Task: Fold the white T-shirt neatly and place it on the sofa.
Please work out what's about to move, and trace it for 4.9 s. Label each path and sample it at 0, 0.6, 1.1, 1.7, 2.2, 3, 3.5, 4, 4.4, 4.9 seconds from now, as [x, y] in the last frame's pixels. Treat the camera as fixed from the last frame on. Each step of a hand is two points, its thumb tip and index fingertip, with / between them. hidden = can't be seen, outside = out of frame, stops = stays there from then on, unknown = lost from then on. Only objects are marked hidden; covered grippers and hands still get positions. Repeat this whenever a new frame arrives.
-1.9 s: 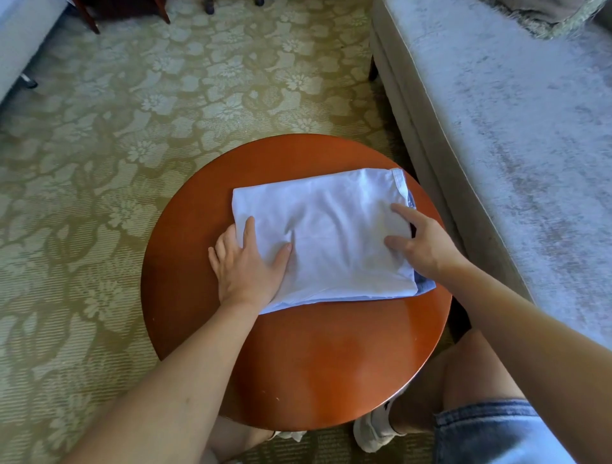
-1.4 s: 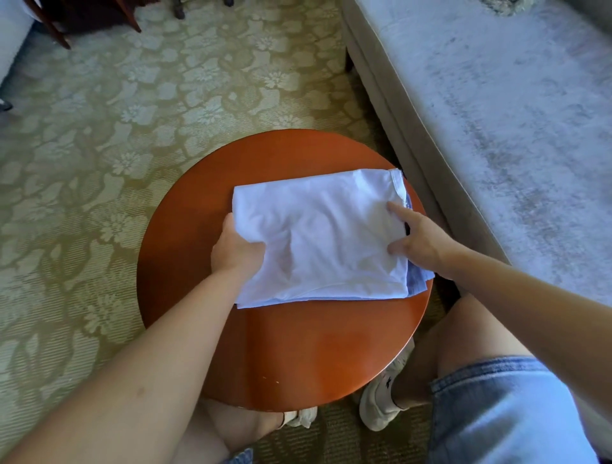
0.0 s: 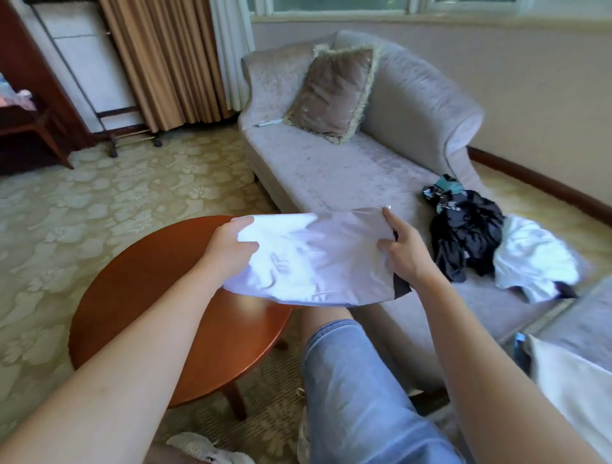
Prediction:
white T-shirt with dark trim: [316, 258] [510, 319] outside outside [606, 450] stops
plain white T-shirt: [534, 256] [534, 256] [534, 256] [534, 256] [534, 256] [534, 256] [536, 253] [536, 244] [547, 239] [434, 241]
left hand: [253, 240]/[251, 215] [448, 275]/[445, 241] [567, 399]/[550, 349] [545, 388]/[533, 323] [496, 283]/[484, 248] [426, 257]/[415, 234] [418, 257]/[408, 235] [410, 258]/[400, 237] [438, 246]/[426, 217] [454, 192]/[408, 153]
right hand: [383, 245]/[383, 208] outside outside outside outside [508, 277]/[513, 245] [490, 276]/[512, 251] [517, 259]/[535, 252] [586, 180]/[593, 176] [482, 68]/[460, 90]

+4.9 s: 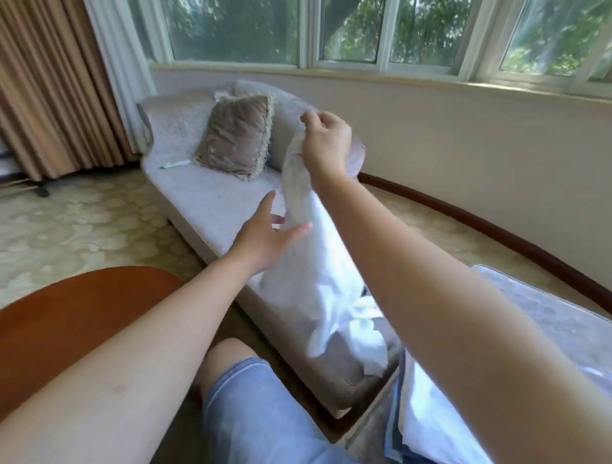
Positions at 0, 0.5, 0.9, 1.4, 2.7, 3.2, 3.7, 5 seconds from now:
plain white T-shirt: [314, 263] [180, 211] outside outside [75, 379] outside outside [98, 381]
left hand: [310, 218]/[274, 188] [112, 134]/[80, 105] outside outside outside outside unknown
right hand: [311, 118]/[300, 135] outside outside [41, 253]/[36, 247] [105, 302]/[105, 297] [61, 194]/[62, 175] outside [80, 315]/[96, 296]

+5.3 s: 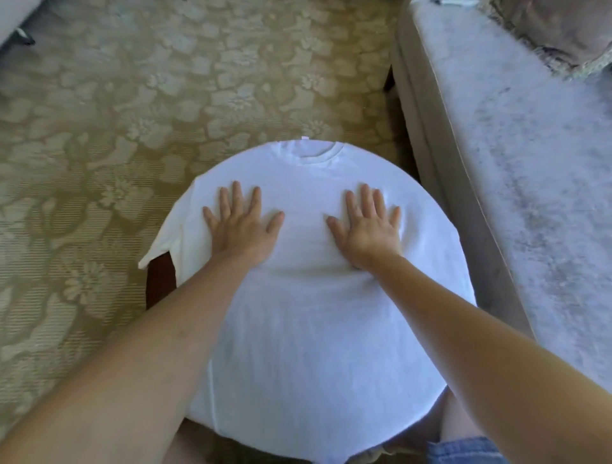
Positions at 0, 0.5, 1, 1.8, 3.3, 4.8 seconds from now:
plain white T-shirt: [316, 292] [314, 303] [309, 308] [335, 300] [312, 299] [291, 300]
left hand: [278, 211]/[255, 186] [292, 254]/[263, 221] [266, 263]/[237, 228] [266, 255]/[233, 226] [131, 244]/[80, 203] [232, 249]/[199, 215]
right hand: [331, 215]/[350, 190] [340, 252]/[359, 220] [338, 271]/[355, 234] [338, 234]/[366, 211] [220, 233]/[242, 201] [307, 249]/[331, 217]

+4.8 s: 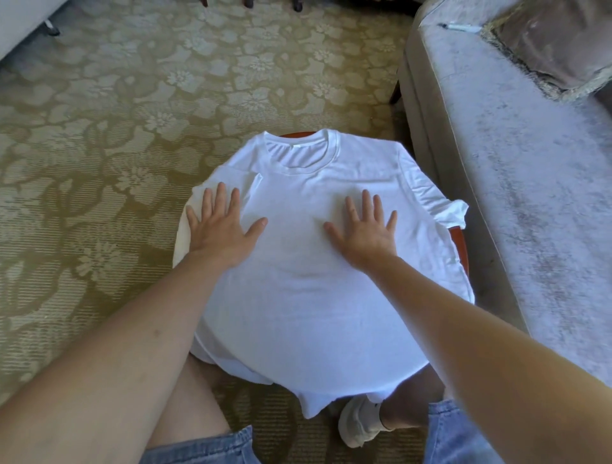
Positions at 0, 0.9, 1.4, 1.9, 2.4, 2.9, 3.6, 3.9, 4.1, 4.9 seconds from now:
plain white T-shirt: [311, 268] [306, 262] [308, 254] [310, 254] [310, 260] [318, 265] [311, 266] [315, 265] [319, 263] [326, 263]
left hand: [262, 217]/[233, 187] [388, 230]/[369, 196] [400, 237]/[379, 205] [399, 236]/[379, 205] [364, 221]/[353, 194] [302, 213]/[276, 193] [303, 214]/[278, 191] [307, 213]/[280, 188] [311, 207]/[284, 184] [302, 209]/[278, 176]
right hand: [328, 222]/[349, 198] [431, 211]/[452, 192] [466, 214]/[479, 210] [465, 211]/[472, 203] [384, 235]/[387, 205] [403, 225]/[394, 219] [357, 214]/[371, 188] [362, 227]/[384, 200] [368, 220]/[389, 196] [384, 233]/[406, 196]

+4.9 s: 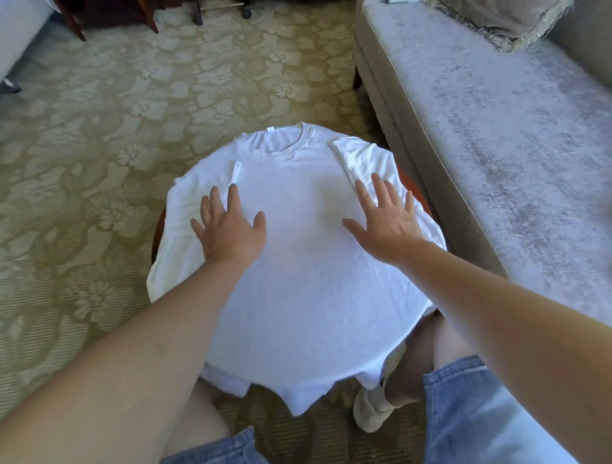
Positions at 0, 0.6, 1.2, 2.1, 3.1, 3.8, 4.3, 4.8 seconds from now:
plain white T-shirt: [296, 258] [299, 263] [299, 263] [298, 245] [293, 240] [289, 237] [288, 235] [282, 239]
left hand: [258, 211]/[229, 183] [205, 298]/[159, 278] [188, 298]/[138, 298] [178, 196]/[151, 174] [169, 309]/[136, 271] [185, 306]/[169, 290] [167, 308]/[176, 316] [103, 317]/[122, 289]
right hand: [344, 217]/[359, 176] [418, 270]/[453, 232] [417, 268]/[455, 248] [394, 175]/[383, 143] [443, 248]/[447, 223] [400, 247]/[386, 244] [395, 254]/[380, 247] [407, 256]/[388, 248]

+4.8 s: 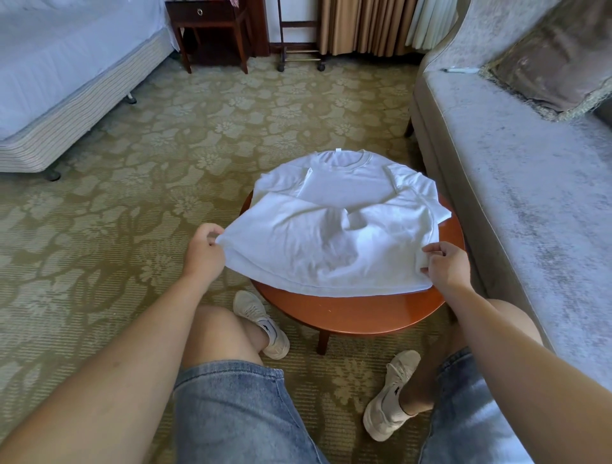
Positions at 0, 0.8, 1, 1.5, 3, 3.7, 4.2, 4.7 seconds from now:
plain white T-shirt: [339, 225] [350, 232] [355, 233] [365, 244] [364, 247] [361, 242] [364, 253] [368, 268]
left hand: [210, 248]/[225, 233] [241, 239]/[246, 236] [244, 233]/[256, 226] [243, 229]/[256, 222] [251, 251]/[268, 253] [248, 253]/[259, 251] [259, 275]/[263, 273] [241, 316]/[261, 298]
right hand: [437, 257]/[422, 249] [482, 270]/[463, 260] [495, 263]/[476, 253] [531, 265]/[509, 252] [518, 274]/[504, 261] [512, 278]/[498, 261] [519, 277]/[502, 259] [543, 286]/[522, 274]

